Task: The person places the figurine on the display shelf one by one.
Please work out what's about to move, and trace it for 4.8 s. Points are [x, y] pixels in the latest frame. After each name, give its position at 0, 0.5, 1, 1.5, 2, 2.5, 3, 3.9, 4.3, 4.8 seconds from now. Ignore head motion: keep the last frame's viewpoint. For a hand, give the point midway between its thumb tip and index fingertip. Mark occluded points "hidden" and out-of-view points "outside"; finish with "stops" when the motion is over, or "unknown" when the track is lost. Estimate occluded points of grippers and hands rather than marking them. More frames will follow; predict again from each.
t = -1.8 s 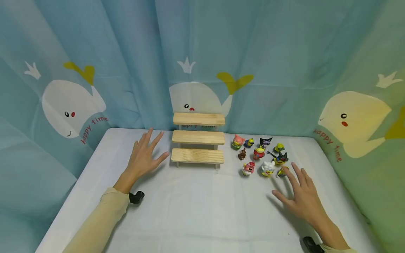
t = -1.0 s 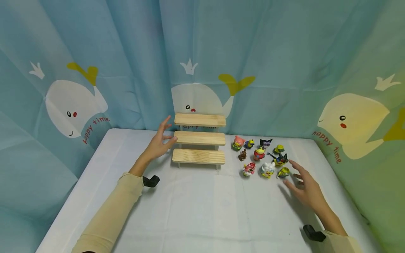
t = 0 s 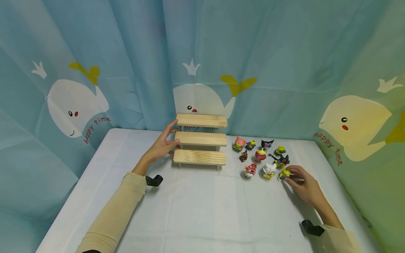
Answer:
green alien figurine in gray-blue outfit: [285, 174] [285, 174] [286, 174] [291, 172] [295, 158] [286, 152] [269, 137] [226, 113] [207, 113] [189, 114]
right hand: [293, 173] [293, 173] [293, 173] [300, 171] [303, 158] [295, 151] [278, 136] [234, 112] [216, 112] [197, 113]

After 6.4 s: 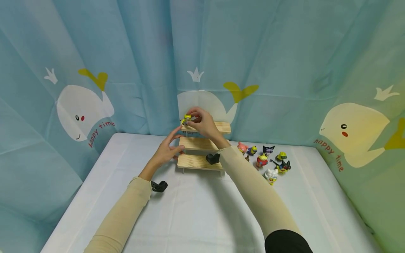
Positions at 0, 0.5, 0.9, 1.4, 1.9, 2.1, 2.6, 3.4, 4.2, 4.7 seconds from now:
right hand: [195, 119] [196, 118] [207, 120] [232, 132] [261, 150] [274, 158] [297, 173] [288, 172] [278, 175] [279, 175]

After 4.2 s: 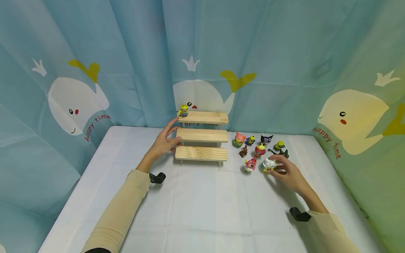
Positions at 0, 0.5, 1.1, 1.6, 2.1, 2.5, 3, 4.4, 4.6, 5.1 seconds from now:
white and yellow figurine: [269, 165] [269, 165] [269, 166] [270, 167] [270, 167] [271, 166] [276, 157] [258, 131] [251, 127] [232, 118]
right hand: [276, 165] [276, 165] [277, 166] [277, 166] [277, 166] [277, 164] [283, 157] [265, 131] [258, 126] [238, 116]

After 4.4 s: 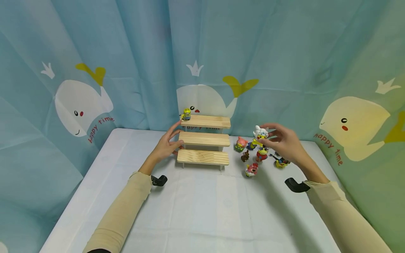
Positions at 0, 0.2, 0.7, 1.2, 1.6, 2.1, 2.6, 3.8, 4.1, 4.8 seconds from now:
white and yellow figurine: [260, 135] [254, 131] [234, 121] [215, 114] [205, 111] [198, 112] stops
right hand: [267, 135] [260, 131] [240, 120] [221, 113] [211, 111] [205, 110] [204, 111] [204, 112] [204, 111] [222, 116]

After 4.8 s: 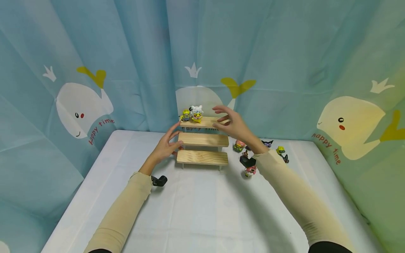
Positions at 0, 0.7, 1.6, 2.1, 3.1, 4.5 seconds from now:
right hand: [221, 117] [236, 133] [260, 154] [263, 161] [260, 167] [261, 162]

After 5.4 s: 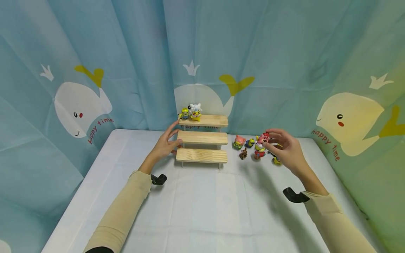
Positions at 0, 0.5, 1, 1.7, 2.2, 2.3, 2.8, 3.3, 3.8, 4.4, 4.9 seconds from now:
pink bear figurine with white base: [263, 141] [260, 136] [249, 123] [225, 110] [213, 109] [212, 109] [209, 110] stops
right hand: [272, 138] [270, 134] [259, 121] [235, 107] [222, 105] [221, 106] [217, 107] [218, 107] [217, 107] [218, 106] [227, 109]

